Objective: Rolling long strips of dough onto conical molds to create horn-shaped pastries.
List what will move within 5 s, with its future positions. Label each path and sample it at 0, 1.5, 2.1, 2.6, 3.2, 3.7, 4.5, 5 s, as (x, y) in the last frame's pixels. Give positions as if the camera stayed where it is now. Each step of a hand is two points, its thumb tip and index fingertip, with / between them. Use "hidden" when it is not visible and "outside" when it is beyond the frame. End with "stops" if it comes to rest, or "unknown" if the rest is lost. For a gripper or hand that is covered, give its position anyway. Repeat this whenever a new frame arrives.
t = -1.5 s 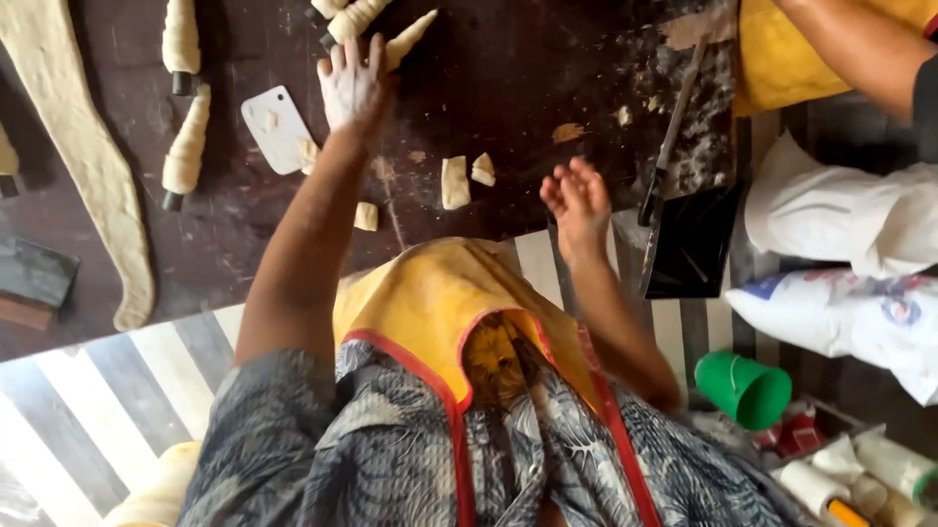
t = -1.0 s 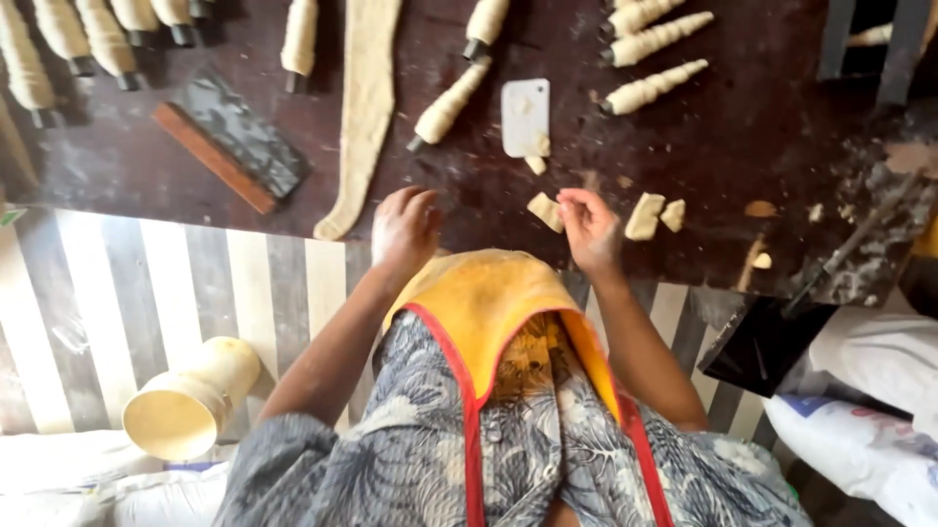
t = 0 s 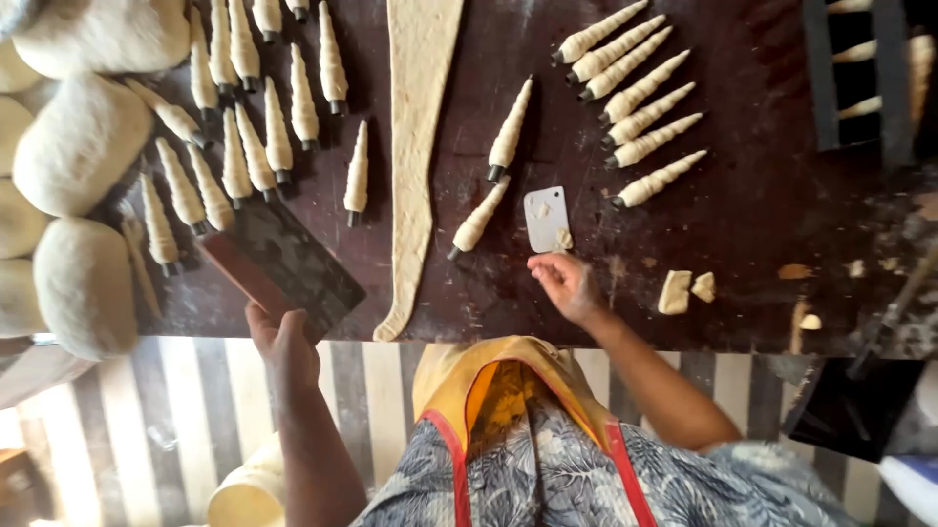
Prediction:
wooden-handled dough scraper: (281, 268) (399, 29) (395, 183) (391, 190) (319, 180) outside (376, 42) (375, 110)
left hand: (303, 312)/(280, 287) (392, 129)/(388, 53) (393, 238)/(385, 183) (406, 251)/(379, 187) (323, 219)/(285, 154) outside (366, 96)/(353, 28) (364, 166)/(354, 95)
right hand: (538, 267)/(534, 262) (429, 6)/outside (414, 121)/(418, 77) (421, 183)/(413, 162) (426, 164)/(424, 147) outside (408, 19)/outside (390, 82)/(400, 38)

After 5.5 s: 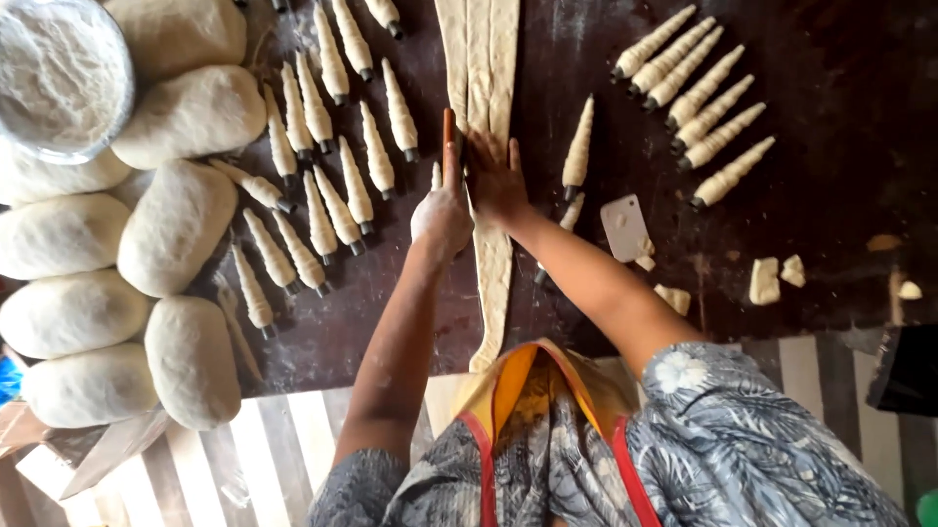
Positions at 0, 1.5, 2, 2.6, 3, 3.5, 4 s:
wooden-handled dough scraper: (451, 149) (364, 310) stops
cut strip of dough: (503, 73) (498, 136) (623, 311) (583, 325) (583, 316) (621, 318) (641, 304)
small curved dough scrap: hidden hidden hidden hidden (701, 368) (705, 246) (705, 246)
left hand: (455, 197)/(443, 140) (483, 194)/(434, 144) (577, 335)/(579, 330) (688, 353)/(683, 330) (647, 308)/(648, 301) (685, 283)/(678, 279) (687, 302)/(685, 285)
right hand: (467, 179)/(466, 136) (545, 170)/(528, 184) (680, 325)/(677, 309) (687, 339)/(680, 331) (719, 376)/(708, 372) (676, 323)/(679, 292) (692, 299)/(685, 286)

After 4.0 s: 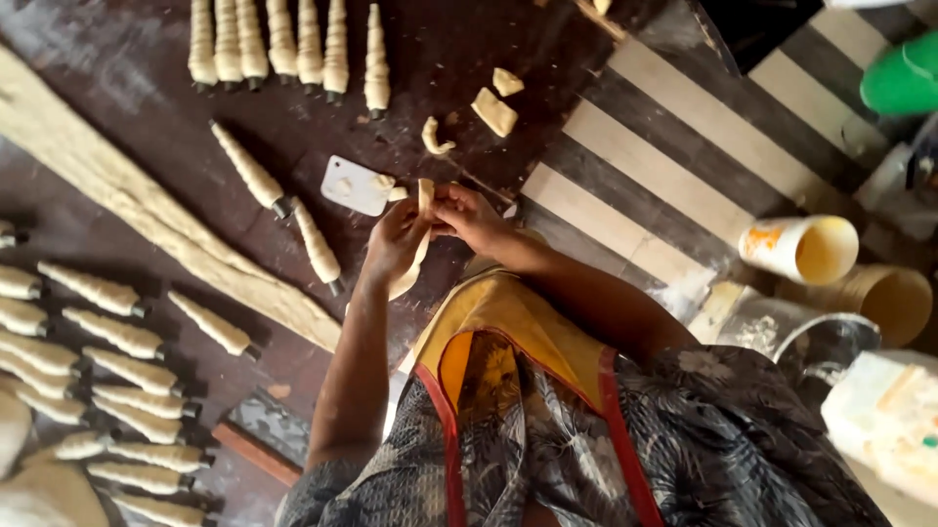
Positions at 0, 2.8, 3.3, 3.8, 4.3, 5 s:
cut strip of dough: (419, 242) hidden hidden hidden (390, 299) (390, 299)
bunch of metal cone molds: hidden hidden hidden outside outside (474, 29)

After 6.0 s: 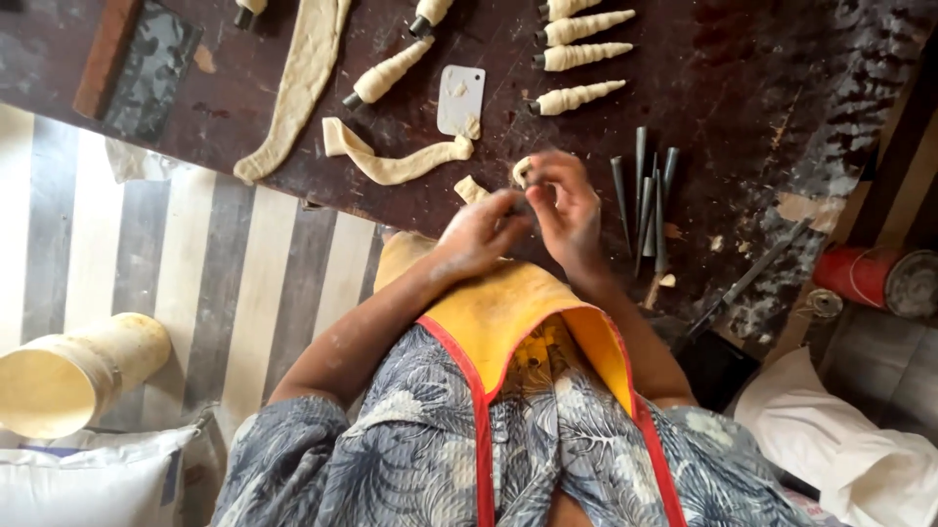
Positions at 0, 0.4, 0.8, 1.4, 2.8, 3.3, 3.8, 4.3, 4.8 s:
cut strip of dough: (396, 165) (389, 160) (386, 141) (367, 135) (386, 140) (374, 144) (375, 131) (359, 123) (371, 120)
metal cone mold: (522, 205) (329, 118) (406, 98) (407, 75) (364, 139) (379, 117) (354, 134) (355, 130) (363, 127)
left hand: (520, 221)/(523, 197) (352, 164)/(356, 153) (405, 132)/(403, 144) (399, 116)/(400, 112) (346, 130)/(369, 144) (340, 132)/(361, 123) (340, 134)/(364, 143) (332, 127)/(356, 134) (331, 124)/(351, 130)
right hand: (538, 188)/(540, 180) (452, 143)/(463, 145) (414, 151)/(424, 146) (396, 139)/(426, 109) (434, 118)/(436, 95) (428, 116)/(416, 110) (429, 113)/(418, 99) (416, 115)/(406, 100) (411, 119)/(402, 100)

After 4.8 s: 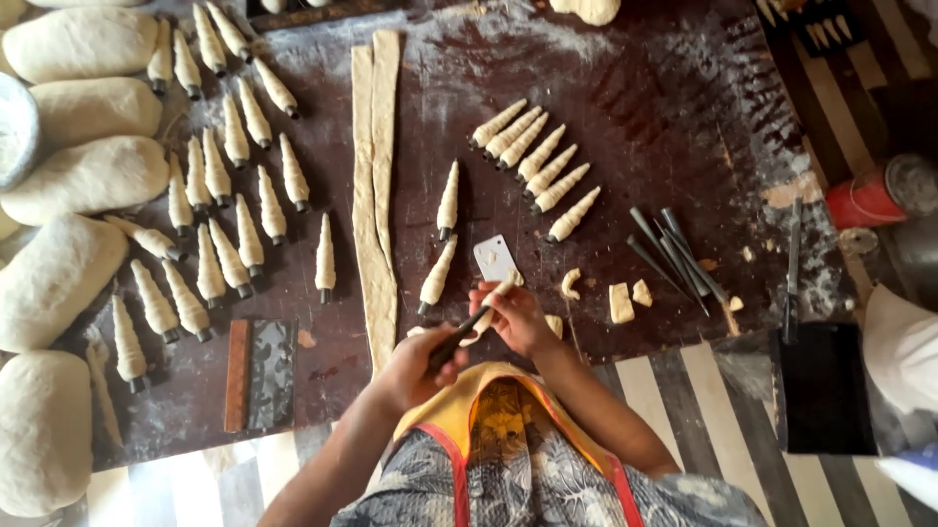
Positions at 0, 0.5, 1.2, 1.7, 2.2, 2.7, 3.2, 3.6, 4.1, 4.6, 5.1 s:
cut strip of dough: (481, 316) (481, 310) (488, 308) (494, 304) (504, 296) (508, 291) (508, 279) (506, 274) (508, 269) (512, 265) (511, 273)
metal cone mold: (469, 324) (474, 307) (488, 306) (500, 300) (508, 294) (510, 289) (510, 278) (509, 271) (510, 267) (514, 263) (514, 271)
left hand: (452, 334)/(461, 330) (430, 324)/(440, 320) (425, 310)/(433, 310) (436, 312)/(440, 313) (445, 309)/(445, 309) (449, 311)/(450, 309) (451, 308)/(456, 306) (460, 308)/(459, 308) (468, 309)/(465, 308) (472, 310)/(466, 308) (481, 317)/(468, 311)
right hand: (497, 299)/(483, 290) (492, 302)/(483, 288) (483, 312)/(475, 290) (480, 312)/(471, 292) (479, 312)/(471, 292) (478, 312)/(471, 292) (480, 310)/(473, 291) (484, 308)/(476, 291) (489, 307)/(479, 290) stops

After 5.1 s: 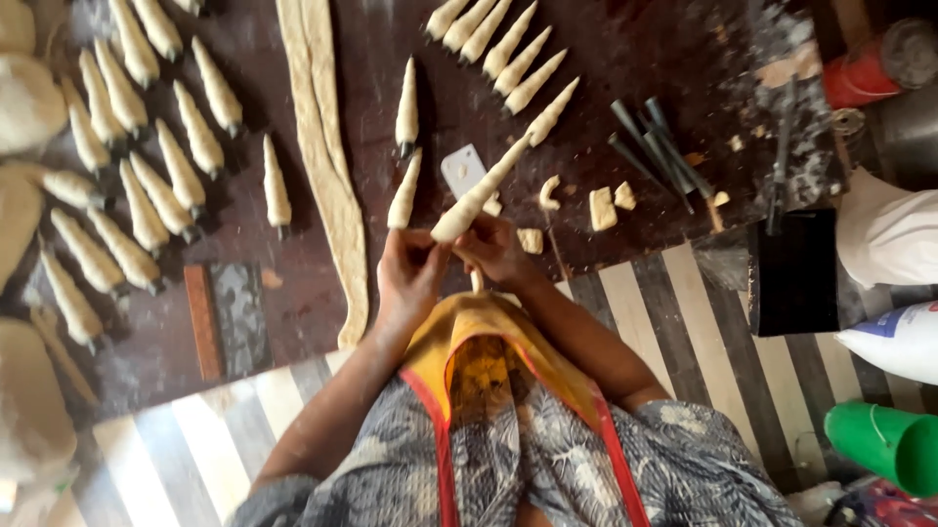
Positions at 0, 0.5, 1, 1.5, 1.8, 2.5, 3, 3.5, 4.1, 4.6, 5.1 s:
cut strip of dough: (476, 193) (447, 192) (463, 205) (565, 177) (586, 122) (565, 132) stops
metal cone mold: (479, 190) (452, 189) (468, 203) (567, 175) (588, 120) (565, 132) stops
metal cone mold: hidden hidden hidden hidden hidden (574, 244) (406, 281) (414, 226) (364, 256) (377, 249) (414, 250)
flat dough offcut: hidden hidden hidden (470, 245) (470, 245) (470, 245) (468, 252) (444, 285) (406, 281) (430, 274) (445, 260)
left hand: (444, 248)/(430, 243) (460, 221)/(457, 201) (466, 225)/(459, 209) (565, 204)/(553, 180) (587, 148)/(580, 125) (568, 258)/(554, 230) (432, 311)/(419, 298) (422, 264)/(417, 266) (379, 266)/(371, 271) (388, 270)/(380, 270) (391, 285)/(392, 265)
right hand: (456, 240)/(449, 231) (446, 254)/(446, 241) (467, 249)/(466, 225) (546, 222)/(541, 213) (619, 182)/(630, 159) (585, 225)/(574, 223) (473, 243)/(479, 236) (435, 260)/(431, 244) (423, 299)/(416, 273) (424, 265)/(416, 262) (438, 241)/(426, 238)

